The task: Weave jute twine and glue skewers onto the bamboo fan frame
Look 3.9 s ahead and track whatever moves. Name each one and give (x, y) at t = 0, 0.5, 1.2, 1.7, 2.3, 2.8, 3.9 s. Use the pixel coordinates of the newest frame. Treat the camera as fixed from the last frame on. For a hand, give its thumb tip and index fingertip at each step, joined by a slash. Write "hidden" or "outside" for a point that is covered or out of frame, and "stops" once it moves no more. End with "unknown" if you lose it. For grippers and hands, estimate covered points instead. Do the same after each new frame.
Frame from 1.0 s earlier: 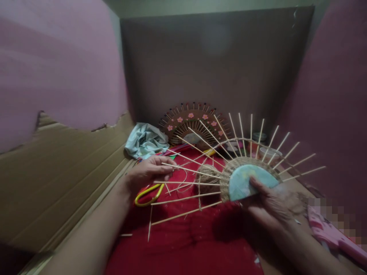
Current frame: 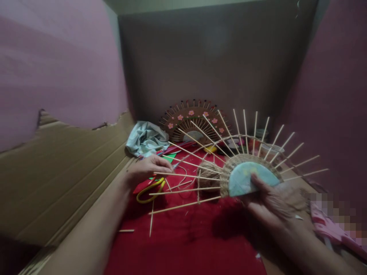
bamboo skewer fan frame with light blue hub: (241, 164) (237, 167) (238, 168) (238, 170) (256, 160) (255, 146) (253, 143)
jute twine strand: (182, 173) (195, 198) (199, 181) (195, 180) (188, 177) (185, 176) (179, 178)
left hand: (172, 173)/(171, 176) (192, 203)/(197, 206) (198, 178)/(204, 175) (200, 177)/(204, 171) (183, 176)/(185, 175) (175, 170)/(174, 174) (168, 168)/(165, 169)
right hand: (249, 172)/(250, 165) (253, 174)/(250, 168) (250, 176)/(250, 171) (244, 188)/(238, 174) (248, 177)/(249, 167) (235, 165)/(238, 158) (236, 161)/(243, 159)

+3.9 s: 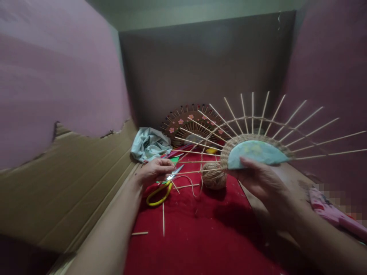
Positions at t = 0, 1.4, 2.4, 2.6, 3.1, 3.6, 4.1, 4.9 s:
bamboo skewer fan frame with light blue hub: (252, 140) (247, 149) (239, 154) (239, 155) (237, 154) (236, 154) (241, 157) (239, 156)
jute twine strand: (186, 179) (201, 181) (204, 179) (205, 180) (206, 179) stops
left hand: (176, 169)/(172, 170) (201, 175)/(202, 173) (207, 174)/(208, 174) (208, 174)/(209, 174) (208, 176)/(211, 175) (207, 177)/(211, 177) (210, 179)/(209, 194) (207, 174)/(208, 188)
right hand: (239, 158)/(244, 155) (239, 162)/(242, 154) (236, 166)/(237, 157) (236, 164)/(235, 160) (219, 179)/(213, 178) (212, 176)/(207, 176) (212, 179)/(210, 178) (213, 178)/(210, 181)

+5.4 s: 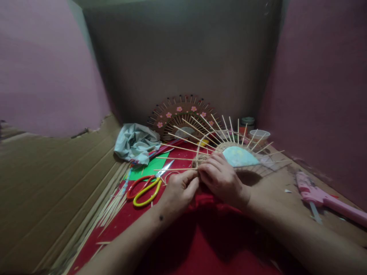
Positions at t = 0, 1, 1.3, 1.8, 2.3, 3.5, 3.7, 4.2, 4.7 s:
bamboo skewer fan frame with light blue hub: (228, 147) (234, 153) (234, 153) (236, 152) (236, 154) (235, 155) (233, 154) (233, 155) (230, 157)
jute twine strand: (197, 173) (194, 180) (194, 181) (194, 181) (199, 181) (193, 184) (193, 190) (192, 194) (191, 195)
left hand: (200, 179)/(203, 186) (193, 174)/(190, 174) (194, 175)/(191, 176) (194, 198)/(196, 197) (202, 180)/(208, 191) (197, 180)/(199, 190) (196, 177)/(199, 195) (196, 178)/(198, 192) (195, 177)/(196, 184)
right hand: (201, 170)/(198, 175) (197, 179)/(201, 185) (197, 179)/(199, 182) (200, 180)/(197, 183) (200, 182)/(200, 186) (202, 179)/(198, 179) (249, 189)/(238, 184) (333, 202)/(323, 196) unknown

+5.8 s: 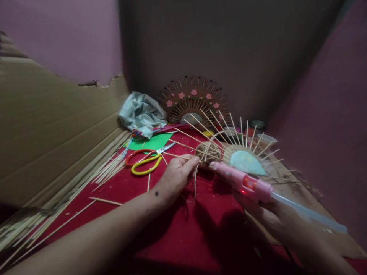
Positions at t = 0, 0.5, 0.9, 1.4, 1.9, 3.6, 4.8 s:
pink hot glue gun: (247, 183) (247, 183) (247, 184) (247, 185) (249, 186) (259, 175) (232, 159)
jute twine strand: (196, 176) (196, 176) (199, 176) (200, 176) (200, 177) (206, 180) (207, 174)
left hand: (200, 158)/(197, 170) (200, 158)/(196, 171) (201, 158)/(195, 171) (201, 157)/(195, 171) (201, 157)/(195, 171) (208, 168)/(207, 168) (211, 175)/(209, 183)
right hand: (237, 196)/(225, 168) (237, 199)/(226, 170) (236, 198)/(222, 173) (237, 200)/(222, 178) (238, 198)/(225, 172) (242, 181)/(238, 173) (225, 169)/(225, 168)

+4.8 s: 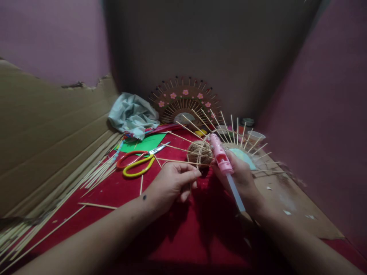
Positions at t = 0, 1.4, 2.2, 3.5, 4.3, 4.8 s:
bamboo skewer fan frame with light blue hub: (229, 146) (235, 150) (243, 115) hidden hidden (188, 159)
pink hot glue gun: (221, 157) (216, 167) (310, 134) (364, 153) (334, 196) (318, 220)
jute twine strand: (198, 172) hidden (253, 227) stops
left hand: (202, 172)/(200, 181) (192, 159)/(190, 161) (203, 157)/(200, 147) unknown
right hand: (215, 166)/(216, 165) (215, 174)/(221, 176) (267, 143)/(274, 140) (314, 155)/(312, 154) unknown

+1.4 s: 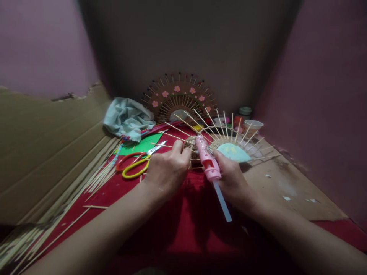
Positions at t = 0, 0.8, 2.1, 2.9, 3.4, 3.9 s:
bamboo skewer fan frame with light blue hub: (225, 142) (225, 106) hidden hidden (183, 156) (189, 157)
pink hot glue gun: (208, 160) (292, 117) (353, 132) (324, 179) (310, 203) hidden
left hand: (183, 155)/(183, 157) (191, 152)/(189, 143) unknown
right hand: (207, 168)/(213, 169) (252, 132)/(258, 129) (301, 139)/(301, 138) unknown

